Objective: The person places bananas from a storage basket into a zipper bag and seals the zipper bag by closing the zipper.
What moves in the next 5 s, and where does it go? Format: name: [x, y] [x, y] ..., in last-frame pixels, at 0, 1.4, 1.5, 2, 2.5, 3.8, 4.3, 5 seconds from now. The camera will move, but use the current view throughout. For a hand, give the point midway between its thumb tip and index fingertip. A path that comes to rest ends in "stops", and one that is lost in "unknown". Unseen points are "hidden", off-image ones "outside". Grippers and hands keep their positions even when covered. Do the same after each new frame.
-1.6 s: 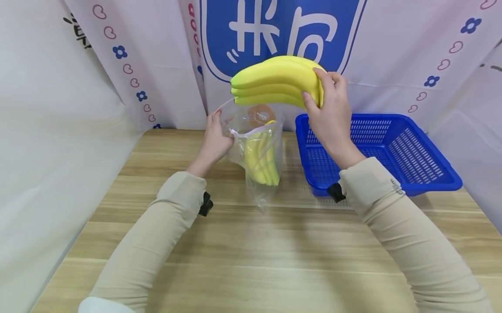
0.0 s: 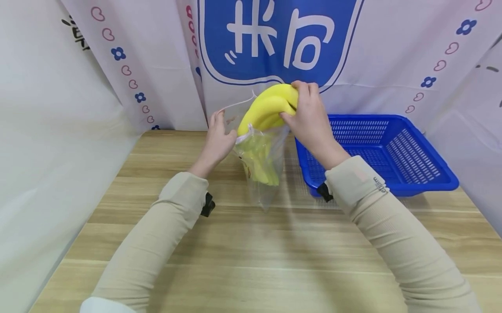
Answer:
yellow banana bunch: [267, 109] [258, 133] [258, 135] [260, 142] [259, 143] [255, 149] [254, 156] [253, 155]
yellow banana bunch: [261, 163] [265, 176] [266, 177] [267, 180] [266, 182] [259, 183] stops
left hand: [223, 120] [225, 119] [225, 119] [225, 120] [222, 117] [217, 115] [223, 117] [210, 104]
right hand: [280, 99] [267, 106] [265, 106] [267, 100] [286, 104] [278, 109] [271, 114] [288, 106]

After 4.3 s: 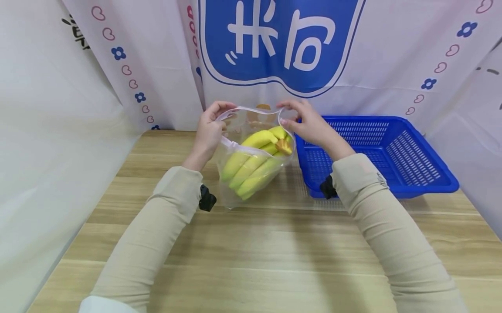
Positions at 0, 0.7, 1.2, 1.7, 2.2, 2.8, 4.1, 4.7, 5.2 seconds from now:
yellow banana bunch: [256, 185] [256, 184] [257, 183] [258, 179] [256, 175] [253, 173] [253, 175] [249, 176] [249, 177]
clear plastic zipper bag: [253, 154] [255, 153] [256, 152] [257, 146] [252, 141] [249, 141] [249, 143] stops
left hand: [223, 117] [211, 104] [217, 132] [216, 121] [200, 105] [192, 103] [204, 102] [203, 105] [205, 107]
right hand: [272, 115] [289, 107] [293, 106] [295, 105] [298, 103] [299, 103] [236, 93] [215, 102] [216, 108]

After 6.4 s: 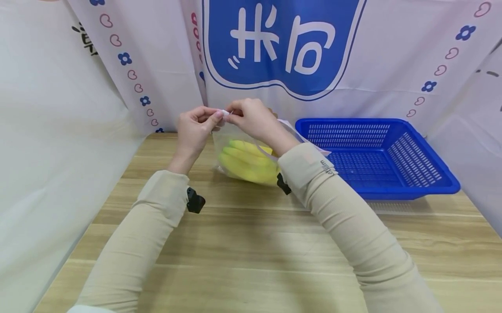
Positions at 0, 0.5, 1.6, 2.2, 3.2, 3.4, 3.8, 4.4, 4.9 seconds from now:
yellow banana bunch: hidden hidden hidden [249, 180] [246, 177] [245, 177] [244, 176] [242, 175] [239, 176]
left hand: [216, 113] [216, 112] [212, 114] [231, 125] [222, 119] [221, 119] [220, 119] [216, 117] [213, 117]
right hand: [218, 118] [218, 118] [234, 125] [231, 126] [242, 122] [244, 121] [248, 121] [255, 119] [255, 120]

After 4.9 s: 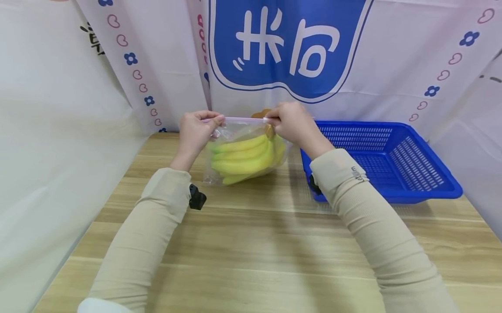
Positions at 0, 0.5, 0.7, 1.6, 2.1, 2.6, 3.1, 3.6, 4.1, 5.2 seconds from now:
yellow banana bunch: [246, 155] [243, 155] [243, 154] [242, 154] [239, 152] [236, 152] [234, 154] [236, 159] [233, 170] [231, 162]
yellow banana bunch: [242, 177] [239, 176] [238, 176] [238, 174] [235, 172] [233, 171] [231, 164] [230, 156] [229, 150] [232, 145]
clear plastic zipper bag: [246, 150] [244, 151] [244, 151] [244, 149] [241, 147] [238, 146] [237, 151] [236, 155] [232, 163] [231, 163]
left hand: [217, 118] [212, 118] [213, 118] [212, 117] [205, 115] [200, 115] [200, 124] [198, 135] [204, 148] [200, 159]
right hand: [259, 121] [251, 123] [253, 126] [268, 123] [277, 123] [284, 125] [273, 126] [266, 127] [251, 142] [242, 167]

